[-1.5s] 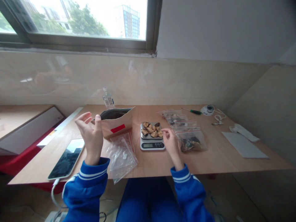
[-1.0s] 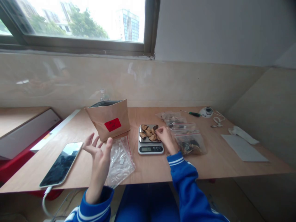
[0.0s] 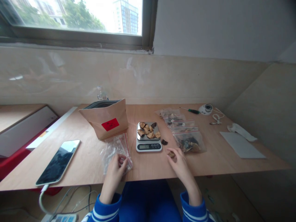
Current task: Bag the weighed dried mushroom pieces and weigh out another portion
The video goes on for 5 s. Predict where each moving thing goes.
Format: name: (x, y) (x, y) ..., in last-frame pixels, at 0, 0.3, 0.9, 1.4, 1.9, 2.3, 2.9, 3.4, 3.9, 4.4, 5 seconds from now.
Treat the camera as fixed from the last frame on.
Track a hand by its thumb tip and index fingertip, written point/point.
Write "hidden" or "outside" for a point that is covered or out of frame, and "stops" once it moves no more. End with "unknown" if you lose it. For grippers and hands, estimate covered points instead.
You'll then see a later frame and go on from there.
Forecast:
clear zip bag: (116, 154) (116, 154) (116, 154) (118, 158) (135, 161) (125, 154) (130, 157) (128, 156) (124, 155) (122, 158) (120, 159)
left hand: (128, 158)/(125, 160) (130, 156)/(126, 161) (129, 157)/(125, 162) (126, 159)/(125, 164) (117, 160)/(122, 158) (125, 147)/(125, 157) (132, 150)/(135, 150) (129, 152)/(131, 145) (124, 153)/(125, 142) (122, 154)/(122, 142) (121, 155)/(125, 148)
right hand: (169, 156)/(166, 150) (170, 156)/(167, 152) (168, 151)/(168, 151) (157, 155)/(154, 151) (143, 162)/(140, 167) (159, 135)/(157, 132) (145, 137)/(142, 132) (151, 136)/(152, 133) (155, 134)/(155, 134) (141, 130)/(139, 129) (149, 134)/(147, 131)

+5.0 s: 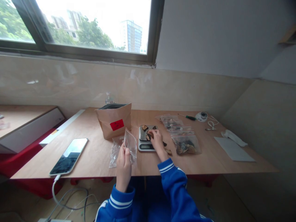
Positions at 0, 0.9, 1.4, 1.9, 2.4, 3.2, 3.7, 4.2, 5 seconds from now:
portion of dried mushroom pieces: (148, 134) (132, 143) (130, 147) (133, 148) (132, 149) (130, 146) (129, 147) (130, 147) (135, 154)
left hand: (127, 148)/(130, 144) (129, 148)/(130, 142) (127, 149)/(130, 148) (131, 150)/(133, 146) (128, 150)/(131, 149) (123, 150)/(127, 151) (123, 150)/(126, 151) (124, 149)/(127, 149) (130, 152)/(133, 151)
right hand: (151, 135)/(149, 132) (143, 135)/(139, 129) (148, 139)/(148, 133) (144, 129)/(141, 126) (148, 134)/(144, 132) (143, 129)/(142, 128) (146, 127)/(144, 124) (147, 126)/(144, 121) (138, 148)/(135, 145)

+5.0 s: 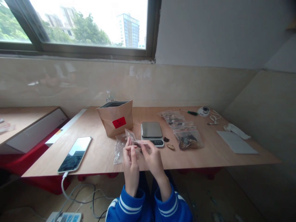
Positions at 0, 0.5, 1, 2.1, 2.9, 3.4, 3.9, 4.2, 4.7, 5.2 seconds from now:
clear zip bag: (136, 146) (151, 146) (153, 149) (147, 155) (148, 153) (149, 153) (146, 154) (146, 155) (150, 154) (152, 154)
portion of dried mushroom pieces: (138, 150) (151, 151) (153, 151) hidden hidden hidden hidden hidden (151, 155) (153, 156)
left hand: (133, 149)/(136, 148) (138, 140)/(138, 137) (138, 144)/(138, 143) (146, 150)/(146, 151) (145, 150)/(146, 149) (144, 150)/(145, 150) (143, 151)/(143, 149) (142, 151)/(143, 150) (145, 150)/(145, 149) (147, 151)/(148, 149)
right hand: (141, 145)/(138, 142) (169, 141)/(160, 140) (169, 146)/(167, 146) (150, 147)/(146, 151) (150, 146)/(148, 151) (151, 148)/(152, 152) (148, 148)/(149, 151) (149, 147)/(148, 152) (154, 146)/(152, 151) (157, 147)/(155, 153)

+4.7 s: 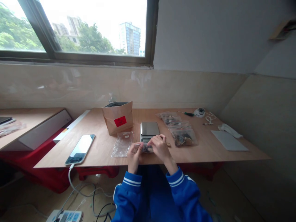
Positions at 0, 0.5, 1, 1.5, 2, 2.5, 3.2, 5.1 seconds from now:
clear zip bag: (147, 148) (149, 149) (149, 149) (149, 150) (151, 151) (152, 149) (187, 142) (188, 138)
portion of dried mushroom pieces: (148, 149) (150, 150) (150, 150) (150, 151) (152, 152) (151, 150) (187, 146) (188, 141)
left hand: (143, 144)/(143, 144) (145, 145)/(146, 144) (146, 145)/(147, 145) (147, 146)/(147, 146) (146, 146)/(147, 146) (139, 143)/(144, 143) (146, 141)/(149, 146) (112, 109)/(108, 106)
right hand: (151, 141)/(149, 146) (154, 142)/(152, 147) (151, 144)/(152, 146) (153, 144)/(151, 147) (158, 143)/(157, 147) (164, 142)/(159, 143) (201, 131)/(203, 130) (163, 134)/(160, 131)

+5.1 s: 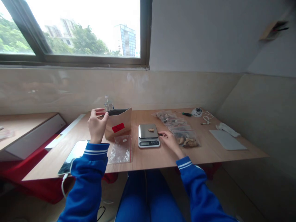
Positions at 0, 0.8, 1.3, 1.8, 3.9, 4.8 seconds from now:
kraft paper pouch with red label: (117, 123) (124, 133) (123, 137) (122, 135) (124, 133) (126, 131)
dark dried mushroom piece: (160, 134) (152, 133) stops
left hand: (108, 113)/(104, 109) (115, 133)/(116, 132) (122, 148)/(123, 144) (117, 140)/(117, 136) (127, 142)/(127, 138) (123, 136)/(122, 133)
right hand: (162, 136)/(159, 133) (127, 146)/(121, 145) unknown

